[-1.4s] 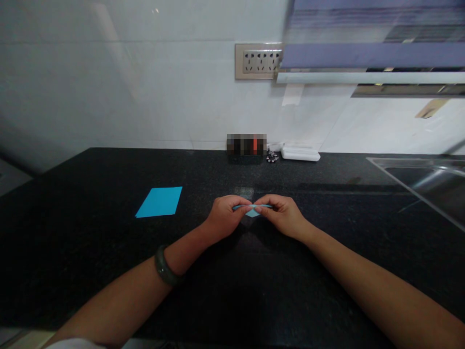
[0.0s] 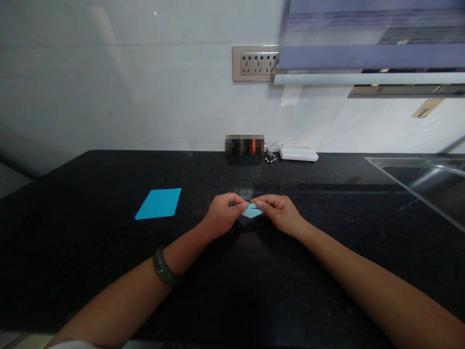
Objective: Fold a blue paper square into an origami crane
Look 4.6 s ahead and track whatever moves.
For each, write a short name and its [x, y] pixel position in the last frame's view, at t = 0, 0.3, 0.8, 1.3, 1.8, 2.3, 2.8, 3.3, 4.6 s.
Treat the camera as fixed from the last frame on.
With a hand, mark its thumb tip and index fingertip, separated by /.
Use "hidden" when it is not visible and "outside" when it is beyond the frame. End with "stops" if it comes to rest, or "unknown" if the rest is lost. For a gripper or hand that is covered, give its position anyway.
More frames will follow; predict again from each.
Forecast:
left hand: [247, 205]/[247, 209] [250, 208]/[249, 210] [246, 200]/[243, 200] [246, 203]/[241, 200] [249, 205]/[244, 203] [251, 205]/[245, 202] [251, 207]/[246, 202] [254, 214]/[249, 202] [248, 211]/[247, 200]
right hand: [258, 205]/[254, 208] [258, 205]/[256, 210] [253, 207]/[254, 204] [256, 211]/[251, 206] [255, 214]/[248, 209] [256, 211]/[250, 210] [256, 211]/[252, 212] [257, 210]/[253, 211] [257, 216]/[250, 211]

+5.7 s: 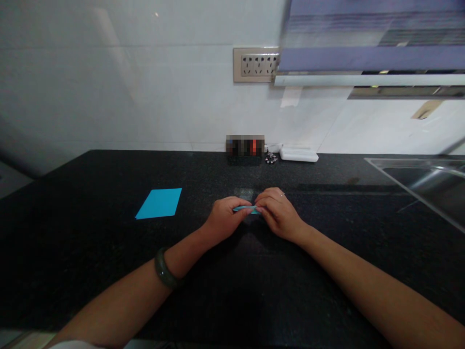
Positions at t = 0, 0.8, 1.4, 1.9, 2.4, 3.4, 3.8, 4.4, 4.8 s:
light blue folded origami paper: [251, 209] [252, 209] [254, 212] [256, 214] [251, 206] [252, 212] [252, 210] [249, 200] [251, 205]

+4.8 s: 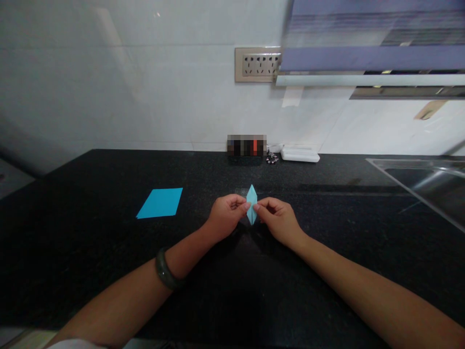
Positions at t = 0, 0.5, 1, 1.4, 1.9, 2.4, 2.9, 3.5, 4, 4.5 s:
light blue folded origami paper: [251, 205] [253, 200] [254, 201] [254, 201] [257, 200] [258, 199] [259, 199] [258, 199] [256, 204] [256, 204]
left hand: [251, 206]/[250, 206] [253, 207]/[252, 210] [255, 210]/[254, 212] [253, 208]/[256, 206] [254, 209]/[260, 205] [253, 211]/[260, 205] [251, 212]/[260, 202] [251, 208]/[258, 204] [251, 207]/[254, 202] [251, 206]/[252, 206]
right hand: [256, 207]/[255, 211] [257, 206]/[260, 205] [259, 205]/[260, 202] [258, 206]/[258, 208] [261, 207]/[260, 211] [260, 209]/[256, 213] [259, 208]/[254, 208] [259, 209]/[254, 210] [260, 207]/[258, 212] [261, 209]/[258, 212]

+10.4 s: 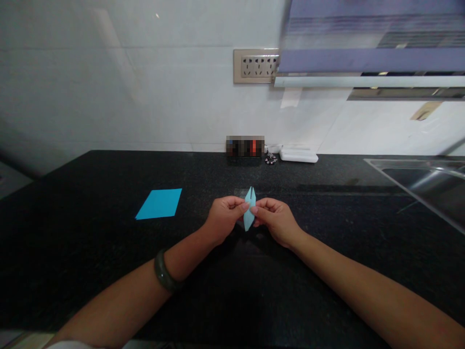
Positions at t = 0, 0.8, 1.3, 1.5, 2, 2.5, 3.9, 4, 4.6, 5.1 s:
light blue folded origami paper: [249, 207] [249, 211] [248, 209] [249, 211] [251, 215] [251, 222] stops
left hand: [250, 204]/[251, 208] [251, 207]/[252, 212] [252, 206]/[251, 210] [253, 208]/[253, 211] [255, 214]/[260, 217] [257, 221]/[255, 224] stops

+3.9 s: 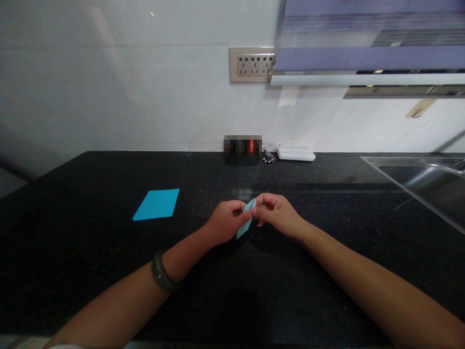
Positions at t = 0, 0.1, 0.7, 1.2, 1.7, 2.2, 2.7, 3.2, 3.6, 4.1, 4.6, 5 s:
light blue folded origami paper: [246, 218] [246, 219] [248, 217] [249, 218] [251, 221] [244, 207] [247, 209] [245, 207] [241, 203] [246, 208] [250, 206] [250, 206]
left hand: [254, 213]/[250, 219] [254, 214]/[253, 217] [253, 215]/[252, 217] [254, 215]/[251, 220] [257, 219]/[255, 223] [247, 203]/[249, 204] [250, 204]/[247, 210] [247, 204]/[245, 208] [243, 199]/[240, 205] [248, 203]/[246, 207] [248, 204]/[245, 191] [245, 207]/[250, 203]
right hand: [252, 210]/[255, 211] [253, 208]/[255, 210] [252, 210]/[258, 213] [252, 209]/[251, 210] [254, 203]/[257, 216] [249, 212]/[249, 219] [247, 214]/[252, 223] [246, 218]/[250, 225] [246, 217]/[254, 226] [249, 209]/[251, 217] [256, 202]/[257, 196] [257, 204]/[250, 199]

